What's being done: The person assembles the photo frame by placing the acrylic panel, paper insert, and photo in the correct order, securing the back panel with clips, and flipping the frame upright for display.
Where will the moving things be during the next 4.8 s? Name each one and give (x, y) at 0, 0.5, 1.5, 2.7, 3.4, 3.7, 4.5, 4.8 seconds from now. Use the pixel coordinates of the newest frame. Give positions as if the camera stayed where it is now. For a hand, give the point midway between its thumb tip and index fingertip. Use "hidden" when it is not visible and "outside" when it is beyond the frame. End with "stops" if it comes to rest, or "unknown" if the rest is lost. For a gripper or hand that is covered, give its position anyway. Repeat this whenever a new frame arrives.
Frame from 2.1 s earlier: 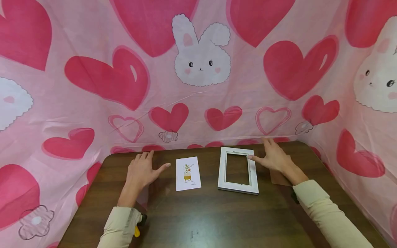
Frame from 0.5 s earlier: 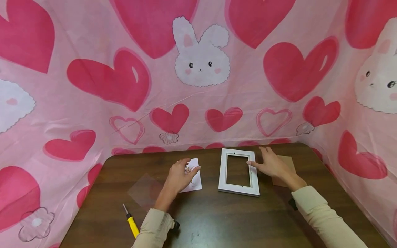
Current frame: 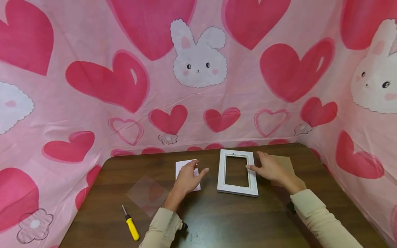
white picture frame: (237, 172) (237, 172) (237, 172) (237, 169) (238, 170) (238, 170) (232, 173) (230, 176)
left hand: (203, 167) (206, 168) (217, 164) (224, 169) (224, 172) (224, 172) (218, 177) (216, 179)
right hand: (253, 160) (254, 164) (251, 166) (251, 168) (251, 171) (251, 171) (246, 173) (244, 176)

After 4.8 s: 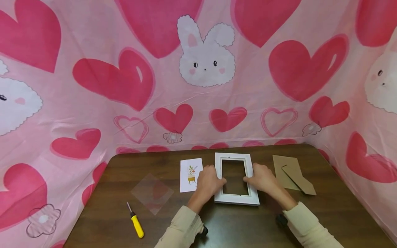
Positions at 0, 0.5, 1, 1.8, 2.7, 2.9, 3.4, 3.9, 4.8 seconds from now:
white picture frame: (235, 178) (233, 184) (232, 196) (230, 205) stops
left hand: (221, 180) (217, 187) (216, 201) (213, 210) (212, 210) (213, 211) (213, 211) (210, 205) (175, 183)
right hand: (250, 178) (247, 184) (247, 194) (245, 202) (243, 204) (243, 204) (243, 204) (242, 198) (219, 180)

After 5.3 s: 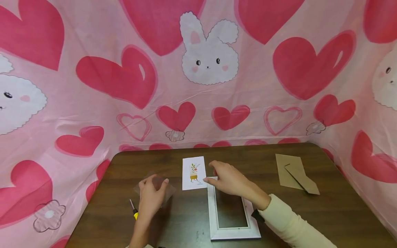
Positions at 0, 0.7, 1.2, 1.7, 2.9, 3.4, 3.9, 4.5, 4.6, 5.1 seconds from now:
clear acrylic panel: (154, 191) (155, 191) (155, 190) (155, 190) (160, 185) (164, 184) (169, 178) (193, 177) (196, 178) (208, 181)
left hand: (159, 180) (137, 186) (143, 190) (140, 191) (148, 189) (151, 188) (157, 183) (178, 180) (181, 181) (193, 183)
right hand: (206, 176) (183, 179) (169, 184) (165, 186) (168, 188) (170, 183) (178, 178) (203, 170) (206, 171) (218, 174)

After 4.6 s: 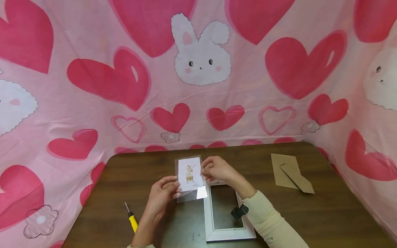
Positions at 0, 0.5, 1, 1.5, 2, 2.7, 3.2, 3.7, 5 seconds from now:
clear acrylic panel: (190, 179) (203, 182) (213, 186) (218, 187) (223, 186) (225, 195) (225, 203) (226, 205) (226, 206)
left hand: (176, 182) (188, 184) (198, 189) (204, 190) (207, 188) (209, 186) (210, 192) stops
right hand: (201, 172) (213, 174) (221, 170) (226, 173) (232, 172) (233, 184) (231, 182) (231, 186) (231, 188)

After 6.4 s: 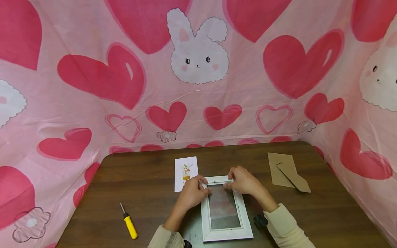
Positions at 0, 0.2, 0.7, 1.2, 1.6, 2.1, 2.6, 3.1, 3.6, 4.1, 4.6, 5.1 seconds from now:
photo print of a potted plant: (187, 174) (187, 174) (187, 174) (187, 174) (187, 174) (187, 174) (186, 173) (187, 173) (186, 172) (186, 168) (187, 168) (189, 164)
left hand: (209, 190) (207, 187) (201, 181) (193, 177) (183, 172) (170, 168) (168, 168) (172, 169) (176, 173) (180, 168) (183, 168) (191, 170)
right hand: (228, 186) (228, 184) (223, 178) (216, 172) (209, 172) (198, 171) (197, 165) (196, 163) (194, 163) (189, 164) stops

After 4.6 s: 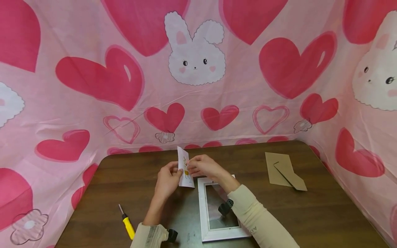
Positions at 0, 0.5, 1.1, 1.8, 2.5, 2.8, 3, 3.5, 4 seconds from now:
photo print of a potted plant: (185, 168) (187, 165) (193, 170) (203, 173) (209, 176) (213, 178) (214, 179) (216, 182) (218, 188)
left hand: (182, 168) (190, 170) (194, 171) (190, 168) (196, 172) (200, 175) stops
right hand: (187, 165) (187, 164) (197, 165) (208, 168) (216, 164) (219, 165) (221, 167) (224, 171) (226, 177)

